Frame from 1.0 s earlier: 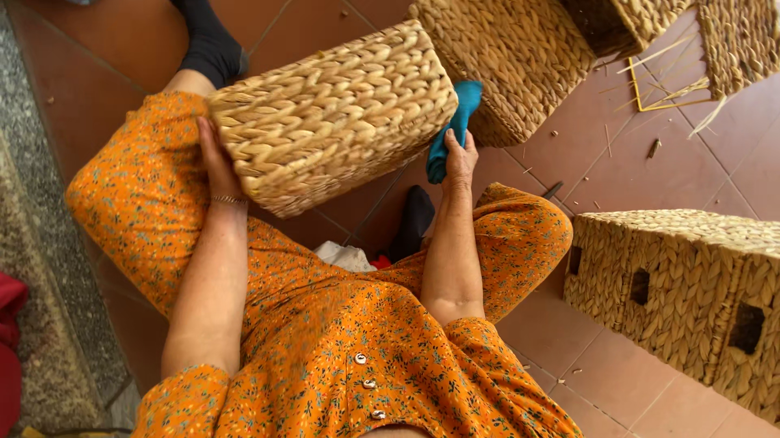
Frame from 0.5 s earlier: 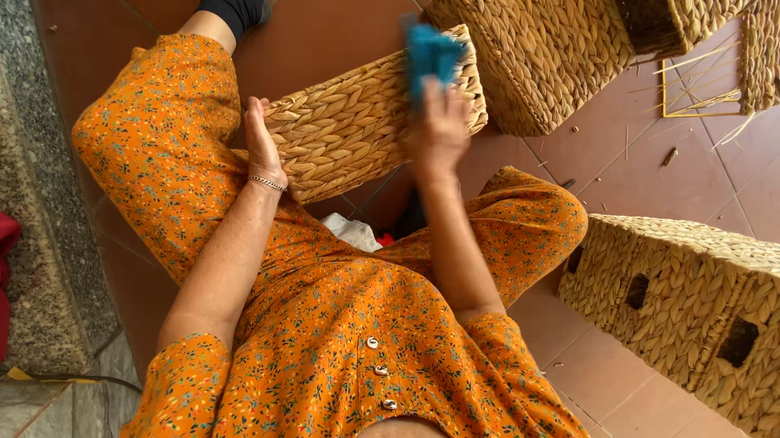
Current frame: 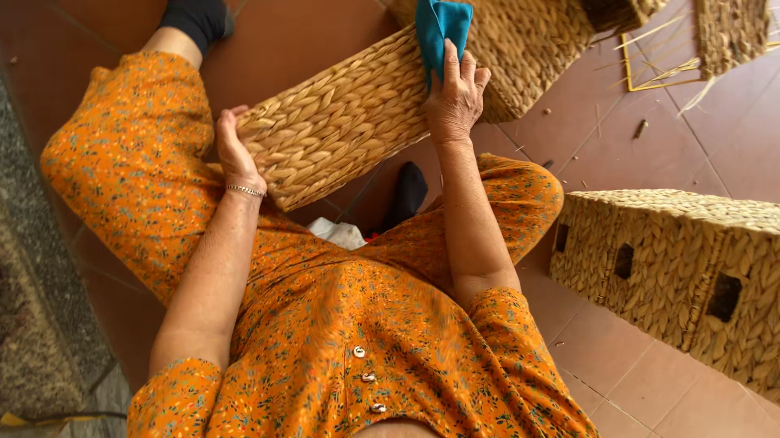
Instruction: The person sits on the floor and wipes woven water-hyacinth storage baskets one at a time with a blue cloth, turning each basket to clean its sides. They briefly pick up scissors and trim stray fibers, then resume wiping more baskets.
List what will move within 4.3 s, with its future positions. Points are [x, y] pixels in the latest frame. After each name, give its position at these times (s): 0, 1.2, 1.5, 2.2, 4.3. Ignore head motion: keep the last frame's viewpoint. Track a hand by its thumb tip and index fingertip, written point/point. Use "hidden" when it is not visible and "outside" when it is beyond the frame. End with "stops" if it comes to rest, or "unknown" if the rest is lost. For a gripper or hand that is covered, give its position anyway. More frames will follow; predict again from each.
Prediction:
small woven water-hyacinth basket: [341, 118] [338, 120] [318, 133] [327, 133] [647, 186]
blue cloth: [441, 32] [272, 150] [421, 55] [435, 58] [636, 324]
left hand: [216, 103]/[242, 100] [207, 117]/[240, 116] [214, 117]/[230, 116] [235, 108]/[247, 104] [685, 134]/[670, 139]
right hand: [436, 69]/[435, 34] [308, 176]/[296, 152] [417, 102]/[417, 69] [429, 102]/[433, 70] [609, 324]/[622, 332]

